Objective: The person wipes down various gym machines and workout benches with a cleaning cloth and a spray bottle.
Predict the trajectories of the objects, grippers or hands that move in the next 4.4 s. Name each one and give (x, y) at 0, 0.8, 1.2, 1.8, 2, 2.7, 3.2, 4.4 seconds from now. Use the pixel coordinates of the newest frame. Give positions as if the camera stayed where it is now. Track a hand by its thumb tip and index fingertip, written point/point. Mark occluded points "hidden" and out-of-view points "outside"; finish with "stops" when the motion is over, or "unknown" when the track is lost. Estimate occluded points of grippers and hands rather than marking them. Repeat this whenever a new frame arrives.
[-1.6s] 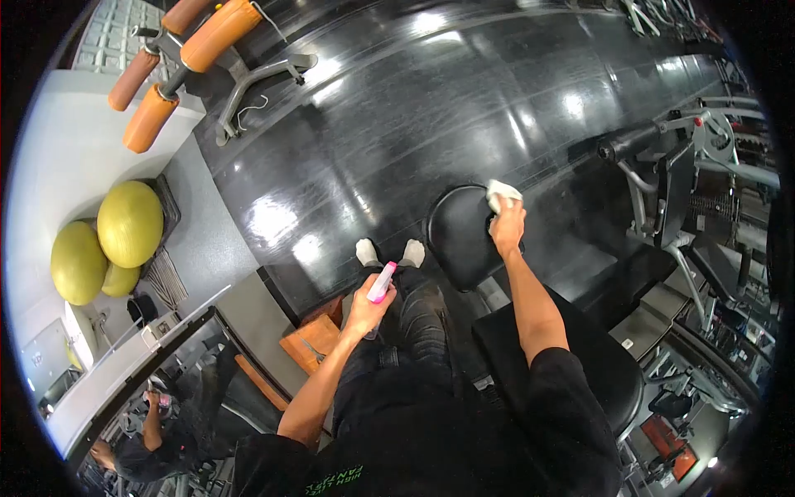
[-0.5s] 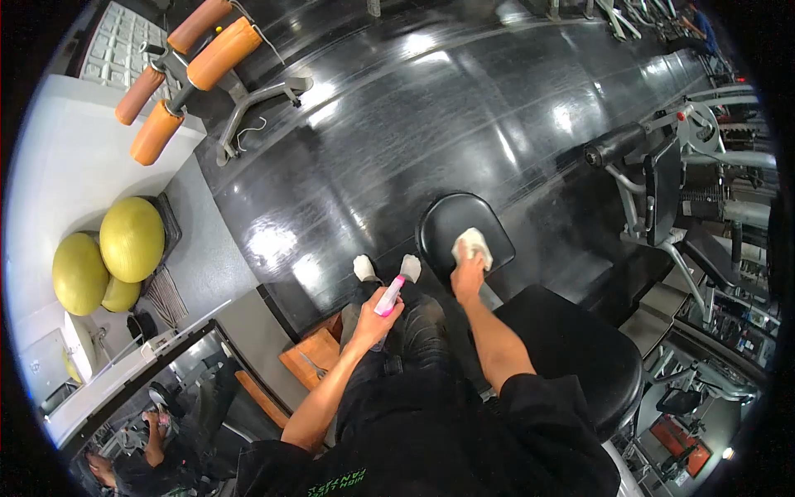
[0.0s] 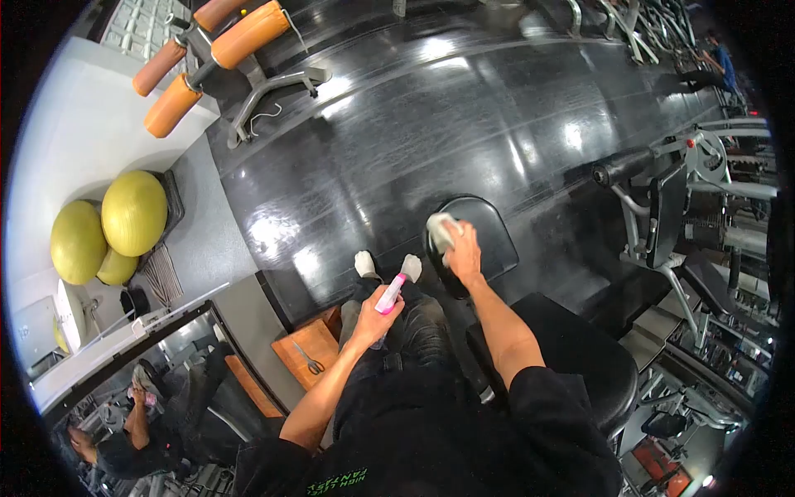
white cleaning cloth: (442, 230) (444, 228) (451, 260) (403, 308) (416, 311) (425, 326) (427, 317) (496, 229)
spray bottle with pink nozzle: (388, 302) (388, 307) (391, 316) (382, 334) (384, 341) (411, 348) (414, 344) (369, 324)
left hand: (401, 302)/(398, 295) (403, 306)/(399, 300) (404, 316)/(400, 309) (394, 326)/(388, 318) (396, 332)/(389, 320) (424, 349)/(417, 327) (431, 342)/(427, 329) (384, 320)/(379, 310)
right hand: (454, 247)/(446, 224) (454, 242)/(450, 223) (446, 284)/(444, 258) (406, 323)/(409, 301) (424, 321)/(433, 303) (435, 329)/(427, 318) (432, 324)/(431, 308) (494, 229)/(505, 222)

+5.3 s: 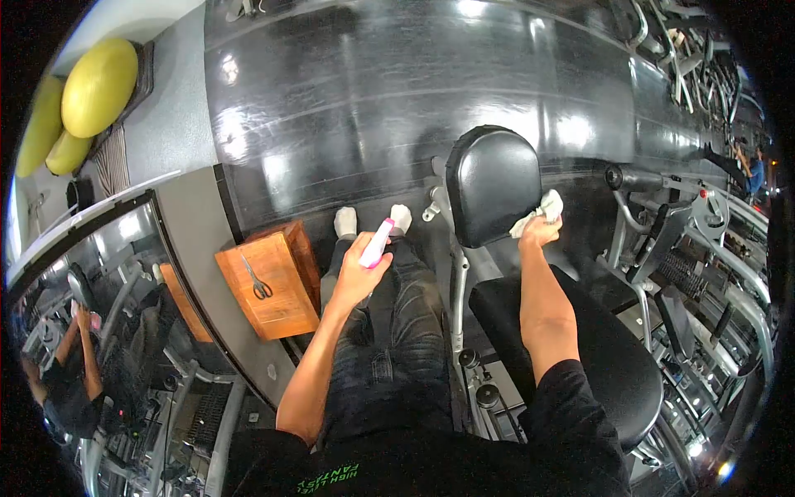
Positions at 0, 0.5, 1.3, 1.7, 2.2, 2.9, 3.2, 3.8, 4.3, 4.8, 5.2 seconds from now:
white cleaning cloth: (542, 212) (467, 253) (528, 228) (489, 161) (518, 167) (503, 143) (480, 135) (493, 133) (456, 151) (445, 197) (447, 152)
spray bottle with pink nozzle: (371, 255) (369, 256) (365, 259) (371, 263) (370, 264) (379, 252) (387, 247) (392, 248) (380, 259) (376, 271) (366, 276)
left hand: (390, 255)/(387, 242) (385, 259)/(383, 245) (381, 261)/(379, 248) (386, 265)/(384, 252) (385, 266)/(382, 254) (396, 254)/(392, 241) (403, 248)/(399, 236) (408, 248)/(404, 235) (397, 259)/(396, 248) (391, 272)/(388, 262) (381, 275)/(379, 265)
right hand: (542, 217)/(552, 219) (478, 244)/(469, 238) (551, 219)/(548, 219) (487, 180)/(483, 160) (512, 168)/(532, 156) (506, 127)/(500, 119) (481, 131)/(472, 124) (490, 124)/(489, 116) (456, 158)/(451, 152) (452, 213)/(450, 211) (447, 174)/(440, 165)

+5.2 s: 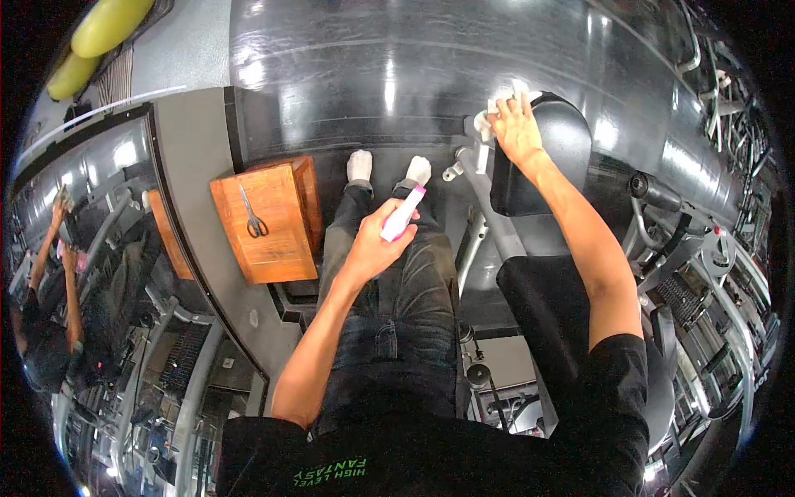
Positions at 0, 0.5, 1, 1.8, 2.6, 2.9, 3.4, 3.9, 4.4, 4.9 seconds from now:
white cleaning cloth: (503, 109) (469, 183) (484, 222) (496, 132) (512, 167) (525, 154) (489, 204) (527, 178) (517, 181) (516, 183)
spray bottle with pink nozzle: (396, 225) (382, 231) (404, 254) (392, 256) (408, 250) (400, 251) (410, 253) (406, 249) (399, 225) (405, 212)
left hand: (415, 227)/(414, 215) (399, 236)/(399, 223) (421, 255)/(419, 244) (409, 259)/(407, 247) (424, 257)/(424, 245) (418, 257)/(419, 245) (429, 259)/(430, 246) (425, 256)/(426, 243) (419, 233)/(419, 222) (426, 220)/(425, 206)
right hand: (499, 132)/(492, 120) (473, 183)/(474, 178) (493, 228)/(488, 222) (505, 147)/(486, 136) (498, 181)/(510, 166) (522, 161)/(540, 155) (491, 205)/(507, 203) (525, 184)/(542, 184) (517, 185)/(539, 184) (519, 187)/(537, 183)

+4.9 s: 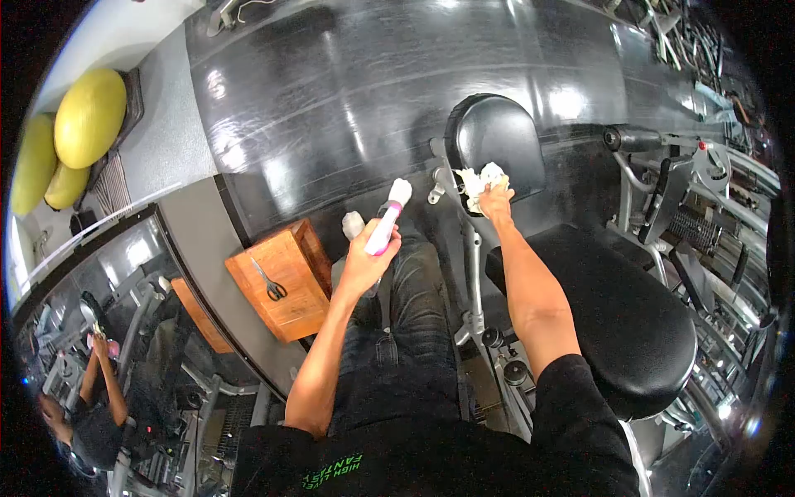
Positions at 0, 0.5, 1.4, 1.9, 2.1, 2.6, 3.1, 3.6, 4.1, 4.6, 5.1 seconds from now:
white cleaning cloth: (482, 184) (479, 185) (496, 171) (507, 144) (506, 145) (506, 143) (507, 144) (511, 144) (526, 157) (533, 193) (546, 193)
spray bottle with pink nozzle: (379, 240) (391, 235) (403, 208) (444, 176) (459, 158) (443, 111) (461, 43) (516, 77) (524, 91) (553, 85) (574, 83)
left hand: (398, 241)/(394, 230) (411, 237)/(407, 227) (422, 211)/(420, 200) (461, 181)/(459, 172) (477, 167)/(474, 158) (461, 122)/(458, 118) (471, 63)/(472, 62) (516, 95)/(515, 95) (516, 107)/(516, 108) (543, 92)/(541, 95) (563, 86)/(561, 92)
right hand: (485, 186)/(502, 176) (483, 187)/(501, 176) (509, 167)/(521, 167) (510, 152)/(522, 145) (512, 150)/(524, 144) (510, 150)/(523, 142) (508, 155)/(521, 145) (511, 148)/(525, 146) (516, 140)/(529, 170) (525, 178)/(536, 198) (538, 178)/(546, 193)

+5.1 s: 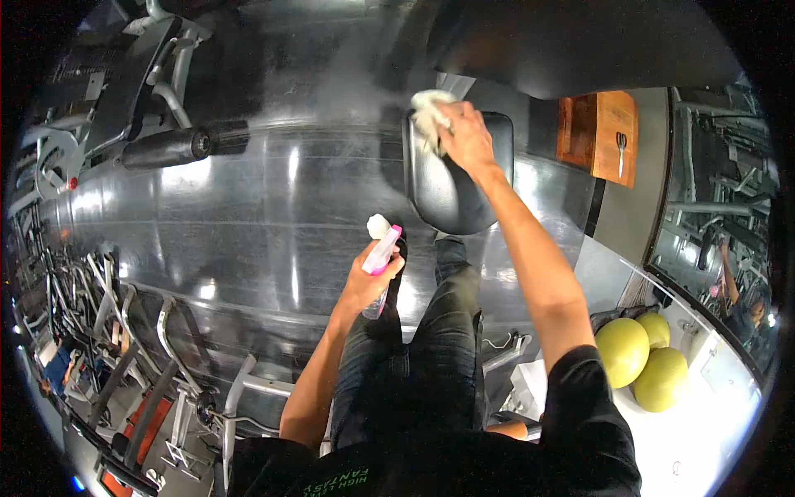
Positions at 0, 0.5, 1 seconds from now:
white cleaning cloth: (430, 118) (442, 184) (441, 241)
spray bottle with pink nozzle: (378, 262) (376, 261) (394, 279)
left hand: (403, 260)/(398, 250) (399, 261)/(395, 250) (417, 279)/(415, 266)
right hand: (438, 140)/(432, 118) (449, 183)/(449, 162) (448, 238)/(447, 216)

